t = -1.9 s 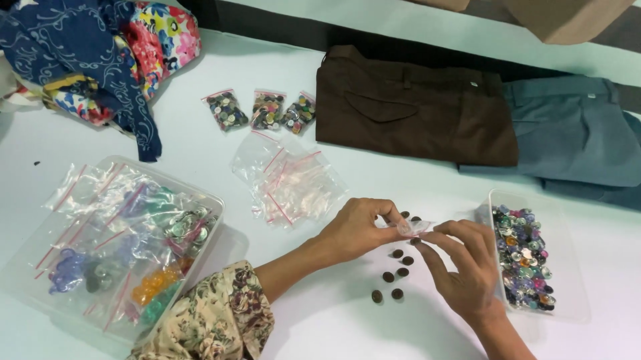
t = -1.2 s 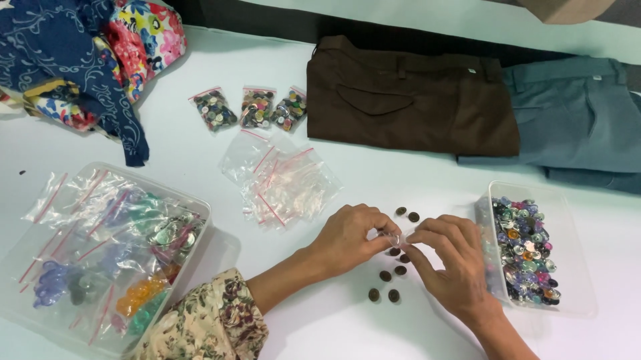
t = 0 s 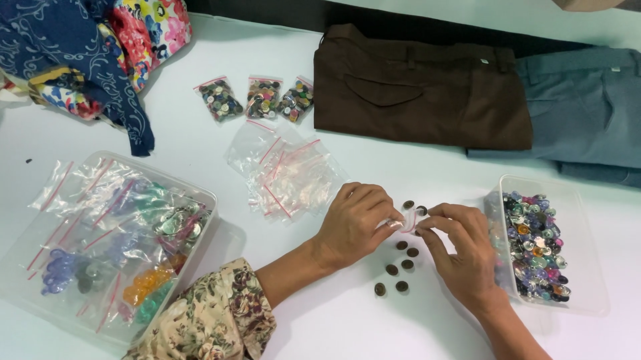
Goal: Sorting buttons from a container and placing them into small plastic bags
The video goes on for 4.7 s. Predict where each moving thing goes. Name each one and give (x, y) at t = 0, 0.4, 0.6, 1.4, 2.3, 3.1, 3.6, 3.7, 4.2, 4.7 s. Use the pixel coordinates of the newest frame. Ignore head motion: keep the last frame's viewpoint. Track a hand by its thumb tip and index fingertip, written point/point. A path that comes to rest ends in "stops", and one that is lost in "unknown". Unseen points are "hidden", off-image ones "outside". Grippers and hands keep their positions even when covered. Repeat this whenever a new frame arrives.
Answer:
small clear zip bag with red seal: (409, 222) (408, 220) (407, 223) (407, 223) (383, 192) (390, 195) (394, 198) (392, 199) (392, 198) (399, 210)
dark brown round button: (421, 210) (421, 210) (421, 210) (421, 210) (421, 210) (427, 183) hidden hidden hidden hidden
dark brown round button: hidden hidden hidden hidden (403, 224) (403, 224) (403, 224) (403, 224) (413, 216) (424, 209)
left hand: (400, 219)/(394, 221) (401, 215)/(393, 218) (397, 211)/(393, 218) (400, 212)/(392, 223) (400, 210)/(396, 174) (408, 219)/(404, 177) (409, 222)/(408, 180) (409, 222)/(408, 180) (406, 219)/(407, 183) (412, 233)/(416, 194)
right hand: (419, 229)/(426, 224) (406, 245)/(412, 228) (408, 239)/(412, 233) (414, 238)/(415, 230) (438, 207)/(441, 196) (427, 189)/(432, 182) (430, 199)/(429, 190) (425, 215)/(426, 205) (398, 220)/(412, 238) (428, 213)/(432, 201)

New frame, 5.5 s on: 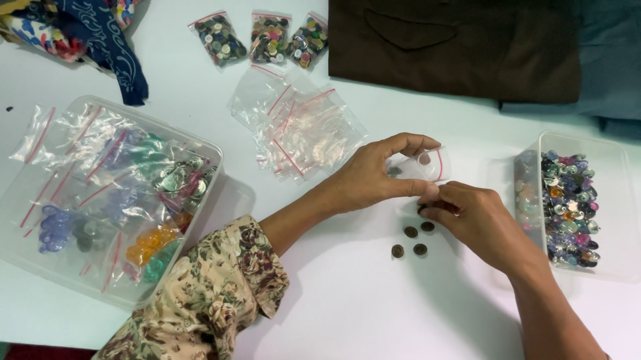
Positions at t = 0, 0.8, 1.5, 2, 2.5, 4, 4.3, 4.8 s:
small clear zip bag with red seal: (419, 166) (421, 179) (419, 171) (425, 186) (419, 162) (424, 186) (440, 175) (445, 171)
dark brown round button: (411, 232) (411, 232) (401, 229) (463, 202) hidden hidden hidden hidden
left hand: (432, 190)/(437, 147) (436, 205)/(442, 162) (432, 198)/(434, 151) (439, 214)/(448, 171) (431, 188)/(436, 144) (423, 158)/(452, 166) (433, 201)/(440, 175) (431, 196)/(437, 161)
right hand: (427, 212)/(428, 212) (465, 185)/(466, 177) (403, 229)/(404, 220) (469, 198)/(476, 193) (439, 227)/(437, 213) (417, 213)/(426, 182) (444, 193)/(441, 184) (438, 200)/(441, 184)

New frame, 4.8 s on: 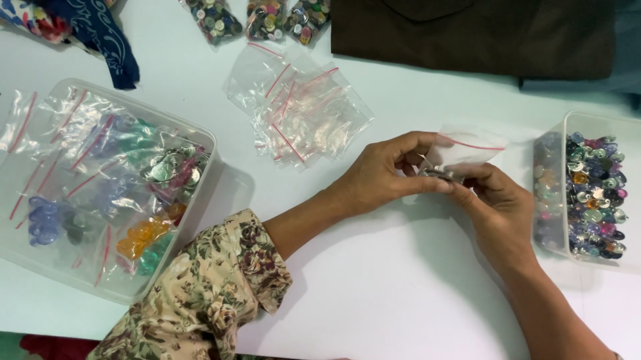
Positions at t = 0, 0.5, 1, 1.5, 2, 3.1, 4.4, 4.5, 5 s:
small clear zip bag with red seal: (458, 157) (461, 158) (453, 172) (469, 170) (468, 166) (451, 161) (458, 177) (462, 177) (455, 167)
left hand: (441, 184)/(449, 146) (431, 191)/(451, 158) (440, 179)/(445, 165) (443, 184)/(443, 177) (443, 185)/(443, 172) (434, 182)/(433, 184) (438, 198)/(434, 198) (436, 196)/(432, 197) (436, 188)/(432, 191)
right hand: (448, 188)/(453, 171) (452, 187)/(454, 184) (455, 184)/(453, 180) (454, 188)/(453, 180) (455, 190)/(458, 190) (451, 189)/(454, 174) (476, 181)/(477, 172) (459, 188)/(458, 181) (469, 182)/(469, 176)

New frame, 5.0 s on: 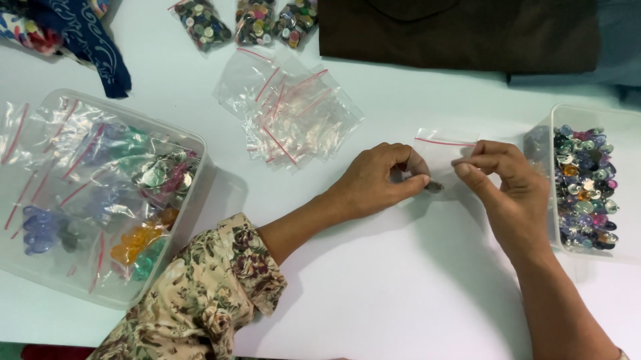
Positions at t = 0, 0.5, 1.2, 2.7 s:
small clear zip bag with red seal: (442, 160) (439, 164) (449, 176) (434, 183)
left hand: (423, 181)/(420, 184) (431, 184)/(422, 180) (442, 183)/(436, 177) (439, 177)/(435, 171)
right hand: (456, 174)/(456, 168) (437, 184)/(442, 173) (454, 185)/(454, 175) (444, 189)/(440, 180)

